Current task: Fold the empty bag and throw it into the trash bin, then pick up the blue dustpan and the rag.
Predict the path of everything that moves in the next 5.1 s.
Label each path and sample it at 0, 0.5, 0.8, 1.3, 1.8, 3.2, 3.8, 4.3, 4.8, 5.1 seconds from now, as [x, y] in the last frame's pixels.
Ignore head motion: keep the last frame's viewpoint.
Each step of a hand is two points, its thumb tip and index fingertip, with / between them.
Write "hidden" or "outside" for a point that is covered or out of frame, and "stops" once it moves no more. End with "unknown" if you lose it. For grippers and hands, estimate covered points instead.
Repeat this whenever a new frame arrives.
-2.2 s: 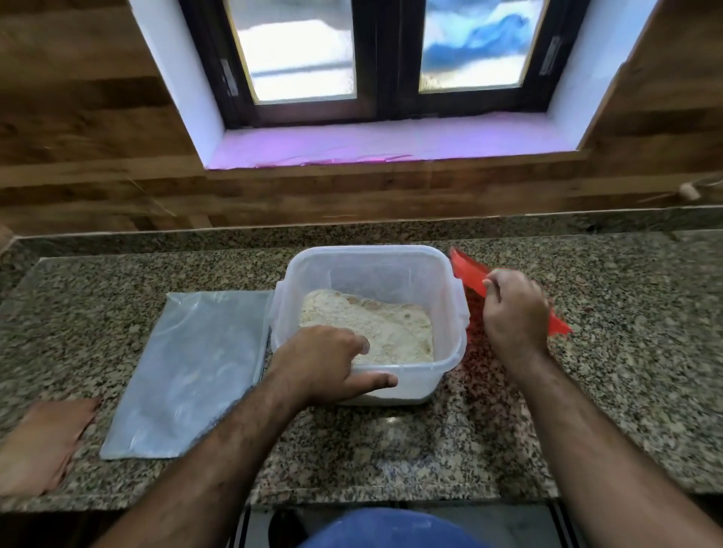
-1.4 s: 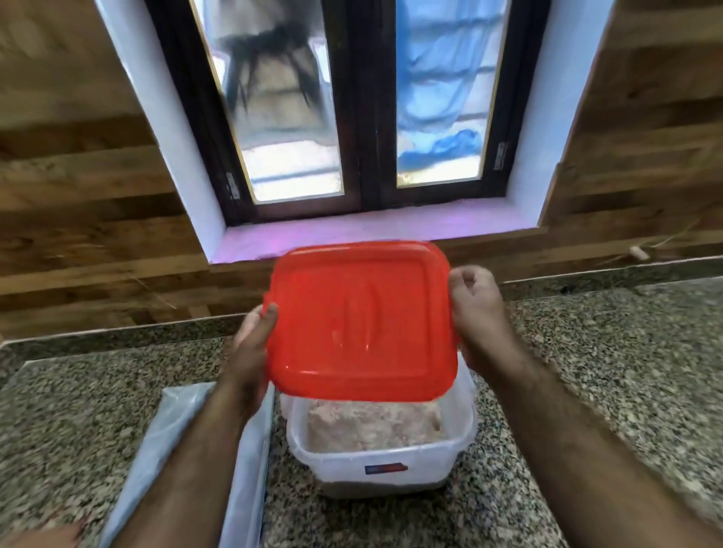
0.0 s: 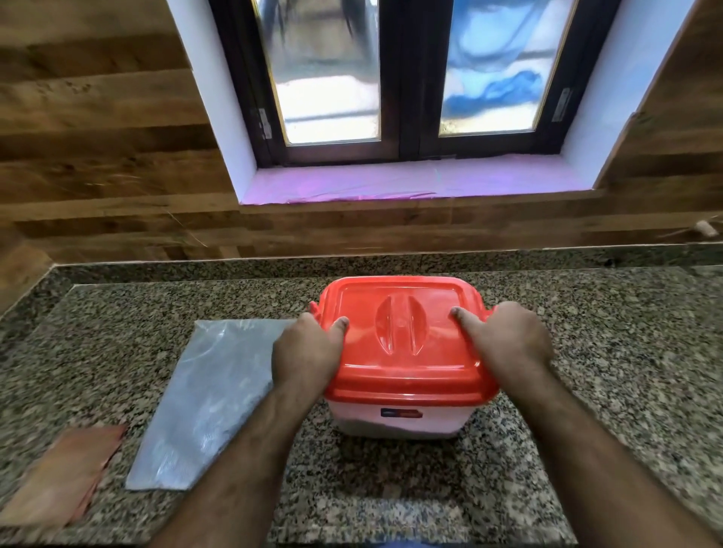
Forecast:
red plastic lid: [403, 332] [403, 331] [399, 314] [384, 229] stops
translucent plastic flour container: [402, 416] [402, 416] [401, 392] [386, 289] [375, 286] stops
empty white plastic bag: [212, 398] [212, 398] [212, 398] [212, 398] [212, 398] [200, 401] [200, 414] [180, 403] [164, 372] [153, 426]
left hand: [344, 314]/[316, 328] [388, 359]/[348, 328] [382, 340]/[346, 313] [386, 250]/[353, 208] [343, 320]/[335, 277] [160, 399]/[165, 390] [228, 395]/[230, 384] [209, 377]/[212, 375] [167, 370]/[168, 352] [134, 432]/[142, 414]
right hand: [454, 308]/[493, 334] [428, 359]/[453, 334] [427, 338]/[445, 316] [401, 237]/[418, 230] [367, 323]/[395, 285] [294, 379]/[278, 372] [286, 383]/[281, 384] [293, 366]/[286, 360] [225, 382]/[232, 348] [229, 395]/[210, 377]

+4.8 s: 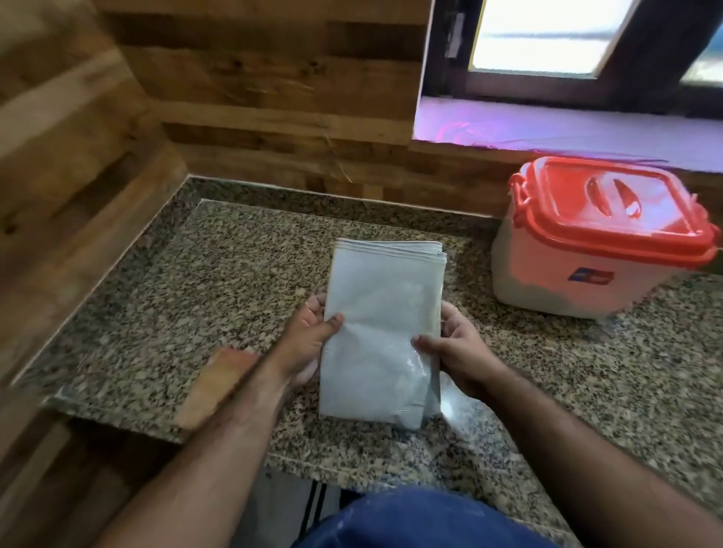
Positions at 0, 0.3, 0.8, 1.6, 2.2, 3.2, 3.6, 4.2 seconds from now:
empty white plastic bag: [383, 332] [393, 401] outside outside outside outside outside outside
blue dustpan: hidden hidden outside outside outside [264, 522] [276, 524] [258, 528]
left hand: [345, 319]/[344, 300] [326, 381]/[326, 362] outside outside outside outside unknown
right hand: [413, 347]/[414, 310] [425, 365]/[410, 342] [351, 510]/[324, 480] outside outside outside outside outside

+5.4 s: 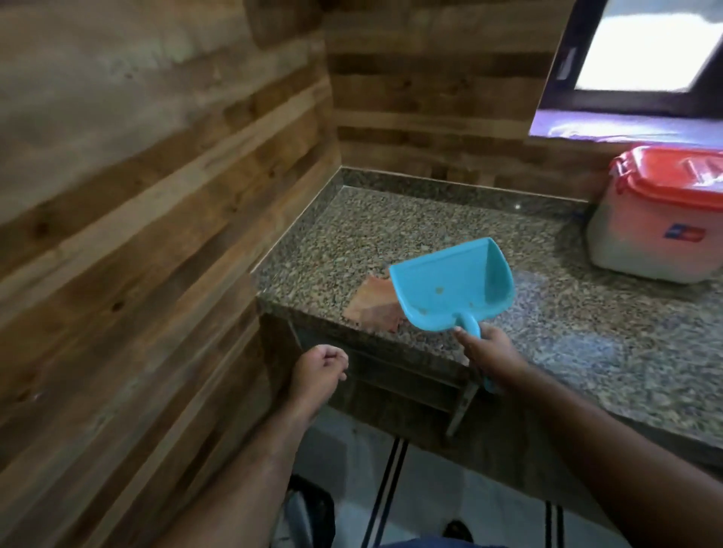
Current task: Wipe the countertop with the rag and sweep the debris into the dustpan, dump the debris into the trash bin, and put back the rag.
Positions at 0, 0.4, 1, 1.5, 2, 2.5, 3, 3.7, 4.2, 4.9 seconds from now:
blue dustpan: [452, 286] [484, 301] [598, 322] [656, 425] outside [599, 522] [534, 465] [562, 484] [587, 510] [596, 519]
orange rag: [375, 304] [375, 304] [412, 248] [524, 259] [582, 358] [539, 317] [461, 263] [553, 318] [640, 392] [637, 354]
left hand: [344, 360]/[345, 361] [389, 309]/[378, 303] [407, 248]/[409, 254] [532, 264]/[536, 263] [589, 356]/[603, 365] [536, 313]/[540, 311] [452, 270]/[451, 272] [534, 321]/[544, 315] [638, 388]/[658, 399] [622, 355]/[625, 363]
right hand: [457, 332]/[462, 343] [498, 314]/[500, 324] [558, 291]/[557, 304] [602, 353]/[596, 366] [707, 444]/[674, 455] outside [580, 488]/[566, 514] [581, 459]/[566, 483] [591, 455]/[571, 477] [621, 471]/[595, 494]

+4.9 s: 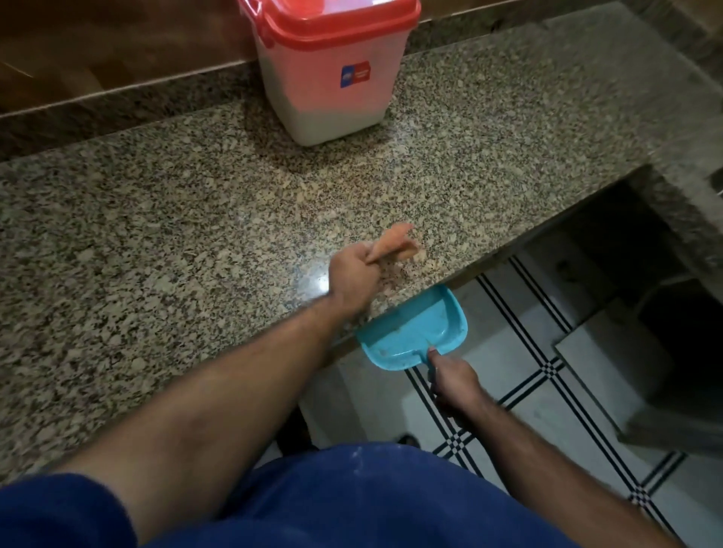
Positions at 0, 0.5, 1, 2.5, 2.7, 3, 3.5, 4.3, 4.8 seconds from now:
blue dustpan: [413, 329] [438, 319] [468, 315] [519, 297] [517, 305] [488, 312] [490, 311] [373, 430] outside
orange rag: [392, 244] [414, 242] [456, 236] [532, 203] [513, 241] [431, 252] [473, 232] [309, 425] outside
left hand: [383, 256]/[389, 262] [400, 253]/[409, 255] [461, 234]/[465, 228] [526, 213]/[538, 220] [507, 244]/[519, 245] [427, 253]/[438, 259] [473, 234]/[481, 238] [325, 432]/[323, 427] outside
right hand: [431, 346]/[427, 378] [457, 329]/[459, 360] [486, 325]/[492, 349] [527, 310]/[530, 336] [516, 314]/[523, 338] [504, 321]/[507, 344] [501, 318]/[505, 343] [397, 413]/[411, 439] outside

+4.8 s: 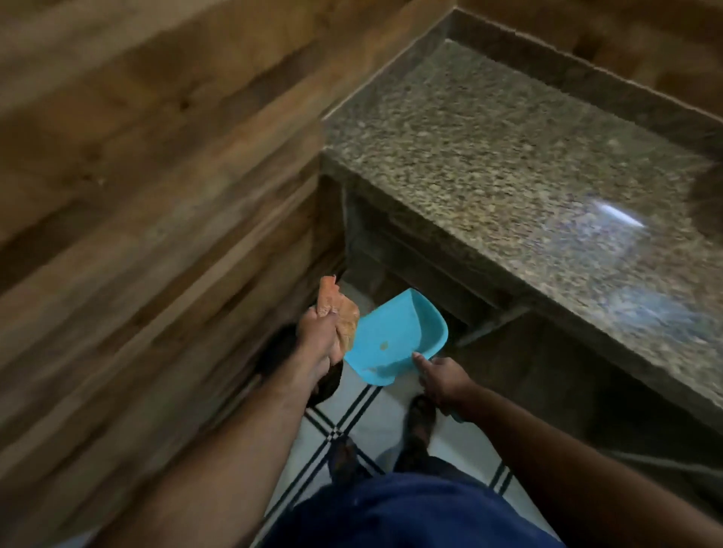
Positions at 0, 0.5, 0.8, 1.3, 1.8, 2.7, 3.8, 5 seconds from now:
blue dustpan: [395, 337] [331, 351] [314, 363] [305, 363] [301, 375] [305, 370] [357, 336] [357, 336]
orange rag: [337, 314] [262, 388] [280, 389] [273, 414] [275, 419] [277, 417] [408, 218] [478, 203]
left hand: [338, 319]/[346, 311] [274, 388]/[277, 390] [278, 400]/[283, 394] [278, 425]/[280, 422] [278, 431]/[283, 428] [278, 424]/[283, 428] [401, 221]/[393, 211] [451, 213]/[454, 208]
right hand: [415, 351]/[416, 380] [345, 356]/[355, 367] [328, 366]/[338, 372] [323, 368]/[328, 375] [320, 396]/[330, 397] [327, 397]/[337, 395] [421, 212]/[427, 221] [481, 242]/[488, 221]

